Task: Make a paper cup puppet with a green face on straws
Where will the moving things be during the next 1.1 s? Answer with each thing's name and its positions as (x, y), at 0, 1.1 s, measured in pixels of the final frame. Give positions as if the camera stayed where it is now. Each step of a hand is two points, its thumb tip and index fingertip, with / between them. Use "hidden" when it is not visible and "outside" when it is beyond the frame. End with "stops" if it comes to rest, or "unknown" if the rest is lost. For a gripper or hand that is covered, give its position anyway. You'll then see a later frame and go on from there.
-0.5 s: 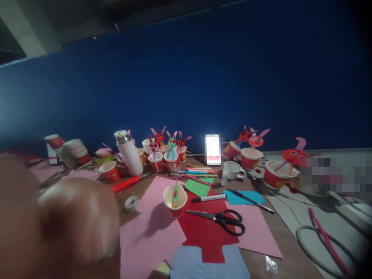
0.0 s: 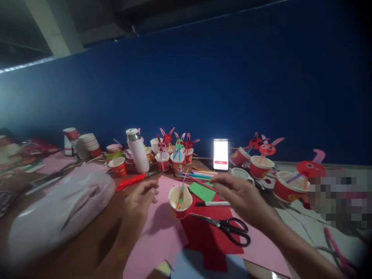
red paper cup with yellow emblem: (180, 202) (186, 207)
green paper bunny face on straws: (181, 194) (201, 190)
left hand: (154, 190)/(154, 185) (190, 211)/(184, 187)
right hand: (217, 185)/(212, 184) (193, 199)/(191, 201)

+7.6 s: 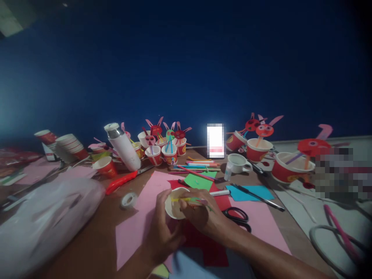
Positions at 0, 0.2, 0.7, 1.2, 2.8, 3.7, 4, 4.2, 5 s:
red paper cup with yellow emblem: (176, 207) (176, 206) (176, 206) (178, 205) hidden (184, 215) (183, 211) (177, 206) (182, 186)
green paper bunny face on straws: (202, 203) (197, 204) (201, 211) (205, 218) (202, 194) (195, 202) (190, 193) (176, 181) (183, 157)
left hand: (184, 217)/(171, 191) (182, 216)/(171, 190) (178, 211)/(167, 189) (182, 210)/(179, 191) unknown

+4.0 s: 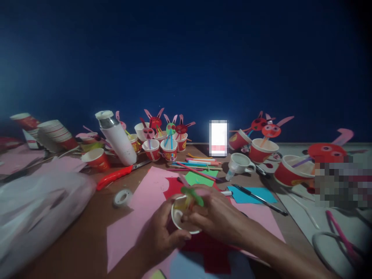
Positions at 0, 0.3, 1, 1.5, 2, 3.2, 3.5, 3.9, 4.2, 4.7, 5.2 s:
red paper cup with yellow emblem: (185, 215) (179, 210) (185, 187) (171, 199) (181, 217) (189, 197) (186, 198) (180, 196) stops
green paper bunny face on straws: (193, 196) (178, 181) (187, 155) (162, 163) (190, 185) (183, 174) (181, 179) (175, 170) (174, 171) (178, 171) (180, 172)
left hand: (190, 233)/(183, 197) (177, 217)/(171, 189) (170, 205)/(163, 184) (171, 210)/(169, 186) (170, 208)/(180, 198) (174, 201)/(176, 197) (176, 199)/(174, 199) (167, 195)/(168, 192) (168, 194)/(168, 196) (169, 196)/(168, 196) (171, 198)/(172, 193)
right hand: (187, 211)/(186, 212) (194, 204)/(188, 188) (189, 196)/(186, 171) (193, 193)/(188, 177) (189, 236)/(181, 185) (190, 200)/(194, 166) (189, 204)/(192, 167) (195, 197)/(194, 196) (197, 197)/(197, 198) (195, 194)/(196, 197) (194, 193)/(196, 197)

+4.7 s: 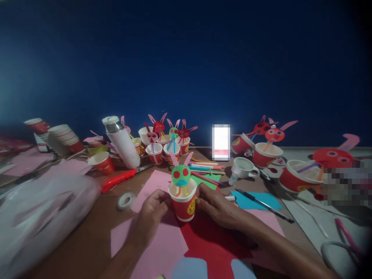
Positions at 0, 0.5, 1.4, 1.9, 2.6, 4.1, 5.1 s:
red paper cup with yellow emblem: (184, 201) (184, 200) (182, 201) (180, 204) (179, 203) (186, 191) (183, 191)
green paper bunny face on straws: (181, 175) (183, 177) (180, 185) (174, 193) (169, 183) (187, 163) (184, 169)
left hand: (172, 200)/(171, 200) (174, 202)/(175, 197) (171, 194)/(172, 183) (176, 198)/(178, 191) (171, 188)/(173, 182) (169, 188)/(173, 175) (184, 200)/(180, 187)
right hand: (197, 198)/(199, 202) (197, 198)/(199, 202) (197, 201)/(196, 203) (194, 204)/(195, 207) (192, 205)/(193, 207) (199, 191)/(201, 194) (202, 186)/(198, 178)

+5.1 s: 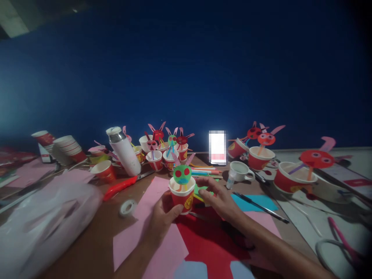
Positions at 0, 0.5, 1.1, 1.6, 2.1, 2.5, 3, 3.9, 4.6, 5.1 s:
red paper cup with yellow emblem: (183, 195) (184, 196) (186, 197) (187, 197) (180, 195) (178, 195) (184, 201) (181, 199) (180, 205) (182, 207)
green paper bunny face on straws: (183, 174) (185, 176) (189, 187) (188, 183) (176, 172) (174, 174) (185, 204) (175, 177) (180, 195) (183, 204)
left hand: (183, 203)/(180, 191) (185, 204)/(182, 193) (187, 211)/(180, 192) (188, 209)/(182, 194) (180, 201)/(179, 188) (178, 201)/(175, 190) (184, 214)/(178, 196) (177, 207)/(173, 188) (180, 213)/(173, 190) (181, 222)/(173, 191)
right hand: (199, 190)/(196, 182) (193, 202)/(193, 179) (190, 208)/(187, 201) (189, 208)/(188, 200) (194, 198)/(192, 179) (207, 182)/(200, 184) (203, 187)/(198, 192) (198, 197)/(195, 199) (195, 203)/(192, 205) (195, 205)/(192, 207)

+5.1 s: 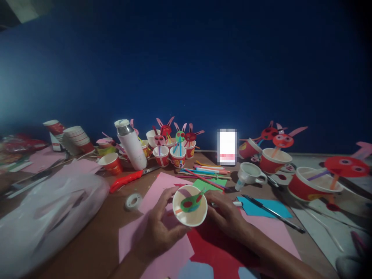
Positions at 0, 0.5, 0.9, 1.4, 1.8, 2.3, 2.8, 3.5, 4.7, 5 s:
red paper cup with yellow emblem: (189, 206) (185, 208) (171, 191) (172, 190) (178, 196) (181, 199) (182, 201) (171, 206) (197, 202) (191, 208)
green paper bunny face on straws: (191, 203) (180, 195) (151, 174) (153, 175) (158, 176) (161, 173) (164, 170) (177, 199) (198, 182) (189, 193)
left hand: (190, 222)/(181, 189) (185, 216)/(177, 192) (157, 183)/(159, 182) (158, 185)/(159, 181) (163, 189)/(164, 185) (168, 191)/(171, 189) (169, 192)/(172, 183) (180, 221)/(163, 193) (181, 202)/(179, 188) (190, 207)/(185, 195)
right hand: (204, 205)/(199, 207) (202, 206)/(197, 202) (212, 191)/(207, 184) (200, 204)/(198, 210) (197, 213)/(195, 216) (196, 213)/(198, 221) (197, 213)/(202, 224) (206, 200)/(202, 201) (202, 212)/(200, 177) (195, 218)/(194, 185)

